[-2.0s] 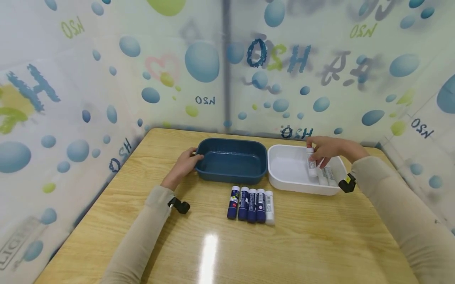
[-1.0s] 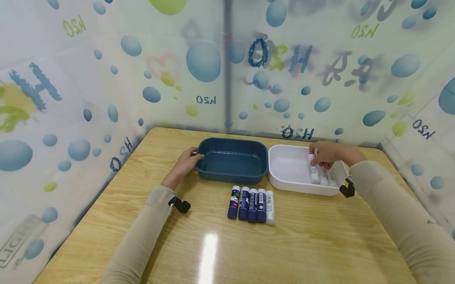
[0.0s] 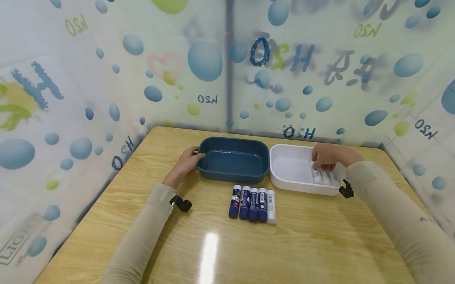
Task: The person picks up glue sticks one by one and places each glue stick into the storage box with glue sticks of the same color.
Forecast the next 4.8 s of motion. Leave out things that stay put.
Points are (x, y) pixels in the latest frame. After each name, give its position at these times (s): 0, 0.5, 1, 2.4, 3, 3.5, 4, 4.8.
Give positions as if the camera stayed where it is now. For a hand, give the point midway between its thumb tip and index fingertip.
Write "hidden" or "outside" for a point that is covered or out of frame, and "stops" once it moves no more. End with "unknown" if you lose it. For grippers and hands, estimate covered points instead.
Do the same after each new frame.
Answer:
right hand: (308, 168) (309, 164) (305, 157) (276, 189) (268, 196) (266, 197) stops

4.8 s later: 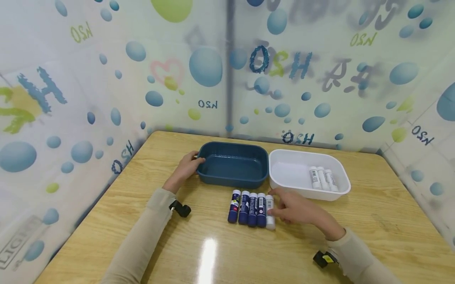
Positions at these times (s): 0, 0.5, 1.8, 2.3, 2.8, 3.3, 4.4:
white glue stick: (270, 211) (270, 211) (277, 214) (280, 215) (282, 213) (286, 207) (303, 156)
right hand: (264, 204) (264, 205) (269, 206) (271, 208) (272, 207) (276, 201) (295, 151)

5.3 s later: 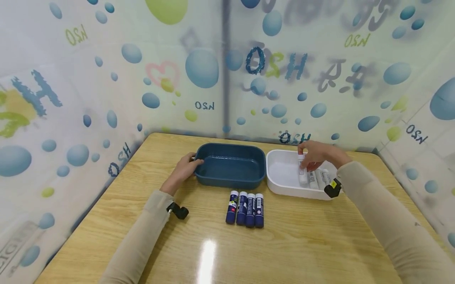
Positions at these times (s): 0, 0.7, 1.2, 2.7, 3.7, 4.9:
right hand: (295, 163) (297, 166) (297, 172) (286, 169) (258, 194) (253, 202)

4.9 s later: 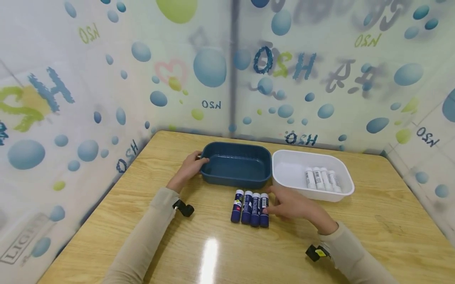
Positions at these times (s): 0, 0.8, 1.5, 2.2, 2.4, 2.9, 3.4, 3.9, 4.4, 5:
blue glue stick: (264, 211) (265, 211) (273, 211) (274, 207) (272, 206) (272, 206) (270, 203) (265, 188) (257, 161) (251, 149)
right hand: (258, 201) (259, 204) (263, 203) (264, 196) (262, 197) (262, 200) (261, 195) (256, 180) (249, 153) (243, 142)

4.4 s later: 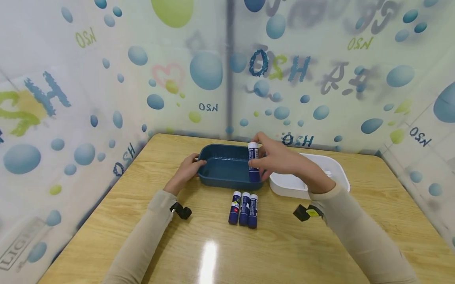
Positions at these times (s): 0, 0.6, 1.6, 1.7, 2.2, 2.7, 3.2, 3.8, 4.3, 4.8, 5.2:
blue glue stick: (254, 163) (247, 151) (251, 160) (251, 161) (252, 166) (256, 169) (259, 170) stops
right hand: (245, 154) (239, 144) (244, 154) (243, 156) (245, 159) (252, 164) (254, 162) (255, 161) (241, 161) (243, 184) (247, 194)

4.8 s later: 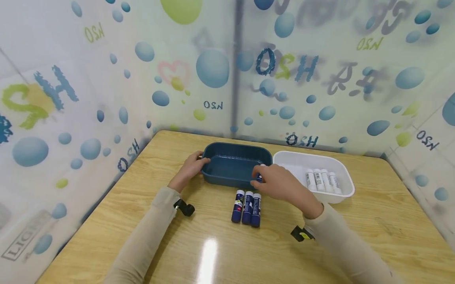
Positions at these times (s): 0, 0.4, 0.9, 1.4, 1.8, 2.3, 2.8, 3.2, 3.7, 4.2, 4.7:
blue glue stick: (256, 210) (256, 210) (256, 210) (255, 211) (259, 210) (261, 210) (261, 210) (261, 210) (264, 212) stops
right hand: (248, 183) (251, 194) (252, 196) (249, 200) (250, 201) (252, 201) stops

